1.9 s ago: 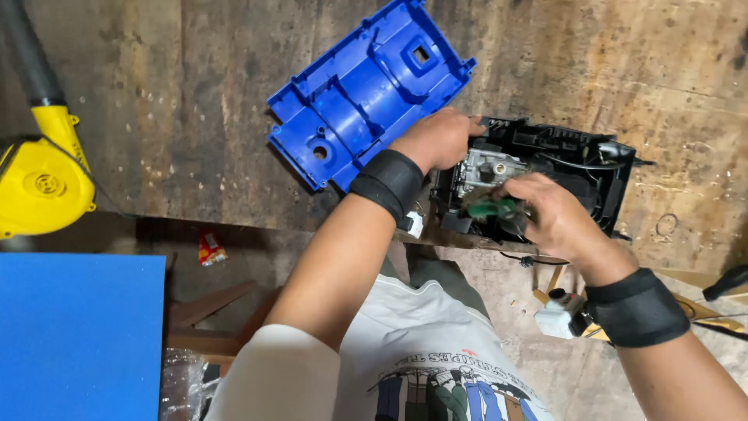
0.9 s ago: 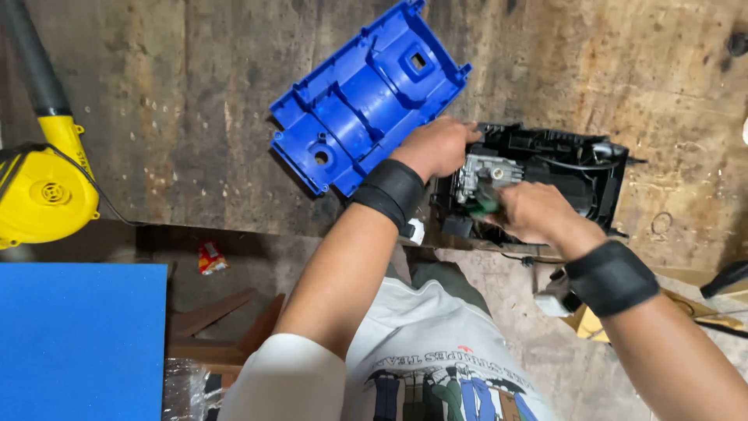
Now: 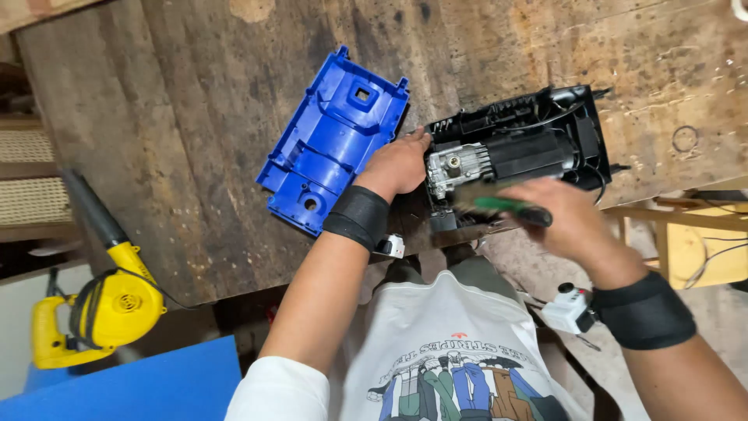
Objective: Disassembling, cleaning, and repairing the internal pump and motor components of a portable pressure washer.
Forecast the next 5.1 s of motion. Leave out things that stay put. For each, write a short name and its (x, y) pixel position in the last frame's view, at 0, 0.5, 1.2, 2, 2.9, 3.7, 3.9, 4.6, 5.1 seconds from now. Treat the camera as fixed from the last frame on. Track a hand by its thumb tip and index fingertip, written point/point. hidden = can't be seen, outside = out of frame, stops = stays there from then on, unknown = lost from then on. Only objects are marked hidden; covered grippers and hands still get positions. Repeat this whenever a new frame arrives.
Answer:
green-handled paintbrush: (500, 205) (589, 193) (588, 189) (500, 221) (436, 218) (438, 205) (425, 210) (436, 207) (441, 210)
left hand: (415, 158)/(426, 133) (443, 175)/(431, 127) (465, 146)/(440, 116) (441, 185)/(415, 147) (397, 205)/(387, 179) (393, 205)/(381, 179) (395, 206)/(385, 174) stops
right hand: (504, 220)/(492, 201) (559, 207)/(566, 181) (579, 190)/(591, 160) (488, 223)/(501, 200) (428, 225)/(441, 200) (422, 215)/(432, 187) (414, 222)/(422, 194) (421, 218)/(431, 188) (426, 218)/(440, 188)

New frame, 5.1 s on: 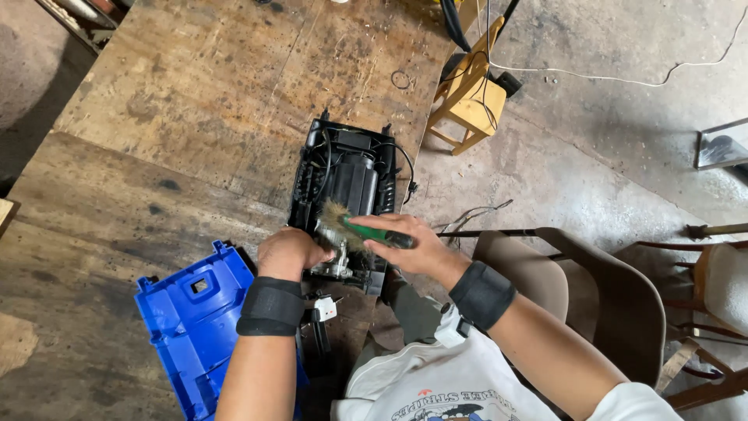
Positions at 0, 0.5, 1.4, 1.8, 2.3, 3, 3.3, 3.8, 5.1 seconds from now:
green-handled paintbrush: (368, 232) (371, 230) (366, 225) (386, 198) (418, 129) (415, 79) (367, 90) (372, 104) (360, 109)
left hand: (334, 256)/(297, 244) (336, 255)/(295, 240) (341, 252)/(308, 246) (343, 237)/(294, 226) (338, 205)/(303, 207) (362, 177)/(331, 169) (387, 192)/(350, 174) (359, 193)/(316, 183) (379, 230)/(332, 242)
right hand: (367, 247)/(350, 221) (371, 247)/(354, 222) (371, 247)/(351, 224) (386, 225)/(365, 204) (411, 141)/(402, 123) (416, 88)/(399, 65) (373, 90)/(361, 84) (380, 113)/(364, 106) (375, 105)/(357, 101)

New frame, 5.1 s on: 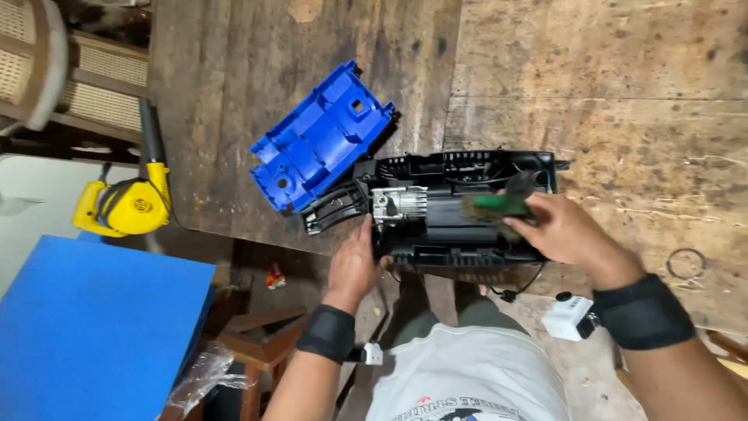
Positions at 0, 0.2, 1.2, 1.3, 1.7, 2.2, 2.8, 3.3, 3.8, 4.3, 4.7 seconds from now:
green-handled paintbrush: (500, 205) (573, 186) (593, 219) (629, 210) (572, 221) (586, 209) (599, 253) (573, 230) (522, 228) (495, 225) (465, 233)
left hand: (389, 257)/(365, 211) (376, 240)/(362, 205) (462, 254)/(462, 204) (460, 259)/(459, 210) (462, 257)/(461, 207) (465, 253)/(466, 202) (462, 252)/(469, 201) (392, 238)/(401, 209) (391, 238)/(401, 227) (394, 233)/(403, 227) (398, 235)/(405, 228)
right hand: (512, 221)/(510, 199) (561, 214)/(579, 206) (577, 242)/(584, 224) (595, 224)/(608, 210) (565, 237)/(571, 222) (568, 227)/(573, 210) (572, 266)/(585, 249) (552, 252)/(565, 239) (499, 243)/(530, 233) (476, 242)/(503, 229) (460, 253)/(477, 239)

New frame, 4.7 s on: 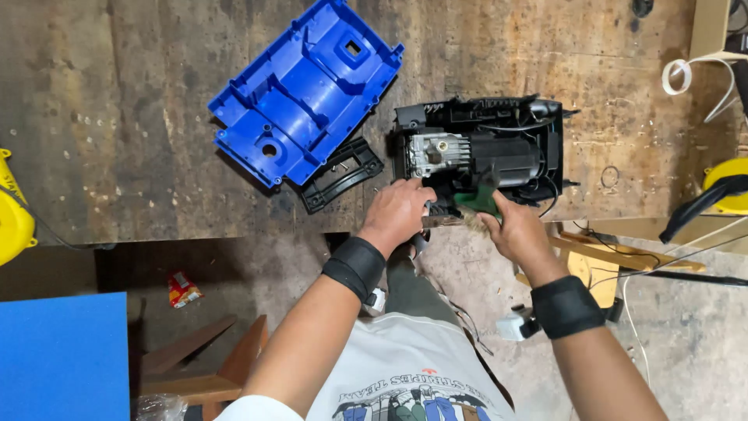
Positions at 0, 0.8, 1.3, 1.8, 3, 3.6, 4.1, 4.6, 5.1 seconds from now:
green-handled paintbrush: (480, 200) (445, 180) (455, 168) (486, 178) (484, 186) (513, 198) (509, 192) (571, 200) (527, 258)
left hand: (424, 213)/(431, 204) (425, 212)/(416, 190) (427, 214)/(415, 197) (427, 214)/(413, 197) (420, 215)/(407, 193) (420, 214)/(405, 191) (419, 211)/(405, 188) (421, 208)/(408, 187) (421, 214)/(408, 194)
right hand: (483, 220)/(491, 204) (455, 198)/(460, 178) (473, 197)/(478, 176) (491, 208)/(497, 186) (475, 206)/(486, 192) (498, 214)/(510, 211) (491, 207)/(506, 208) (548, 208)/(560, 213) (512, 252)/(515, 247)

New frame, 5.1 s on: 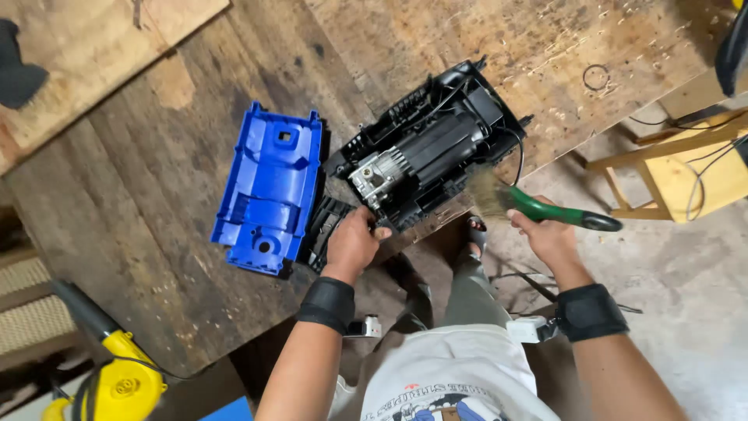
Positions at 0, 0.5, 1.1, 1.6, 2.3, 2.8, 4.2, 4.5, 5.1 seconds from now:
green-handled paintbrush: (532, 207) (512, 212) (489, 222) (455, 224) (507, 184) (417, 114) (496, 88) (447, 112) (486, 100)
left hand: (386, 227)/(369, 216) (388, 229)/(372, 217) (388, 228)/(371, 216) (387, 224)/(366, 211) (385, 225)/(365, 213) (394, 219)/(362, 210) (391, 222)/(349, 208) (448, 145)/(433, 121) (464, 137)/(450, 128)
right hand: (510, 210)/(515, 201) (495, 208)/(490, 206) (469, 218)/(463, 217) (444, 228)/(437, 231) (490, 198)/(501, 184) (412, 135)/(420, 122) (506, 103)/(486, 91) (468, 104)/(454, 86) (479, 122)/(455, 106)

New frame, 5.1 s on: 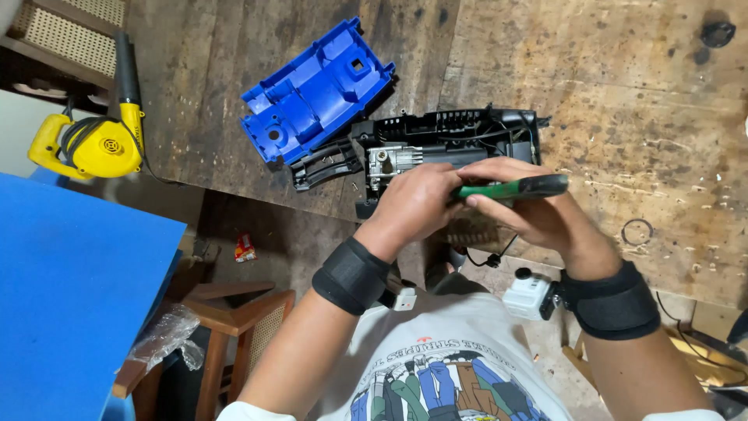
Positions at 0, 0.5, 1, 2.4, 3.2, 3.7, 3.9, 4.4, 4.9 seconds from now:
green-handled paintbrush: (497, 191) (450, 162) (464, 172) (498, 165) (517, 173) (508, 179) (589, 162) (450, 192) (447, 161)
left hand: (462, 204)/(459, 189) (354, 206)/(337, 179) (376, 212)/(365, 203) (397, 208)/(369, 175) (396, 216)/(366, 176) (398, 211)/(372, 175) (402, 215)/(375, 179) stops
right hand: (471, 202)/(464, 175) (442, 169)/(450, 154) (449, 177)/(452, 167) (488, 161)/(494, 156) (506, 173)/(506, 166) (497, 177)/(494, 168) (571, 154)/(570, 147) (440, 202)/(436, 186) (446, 178)/(441, 164)

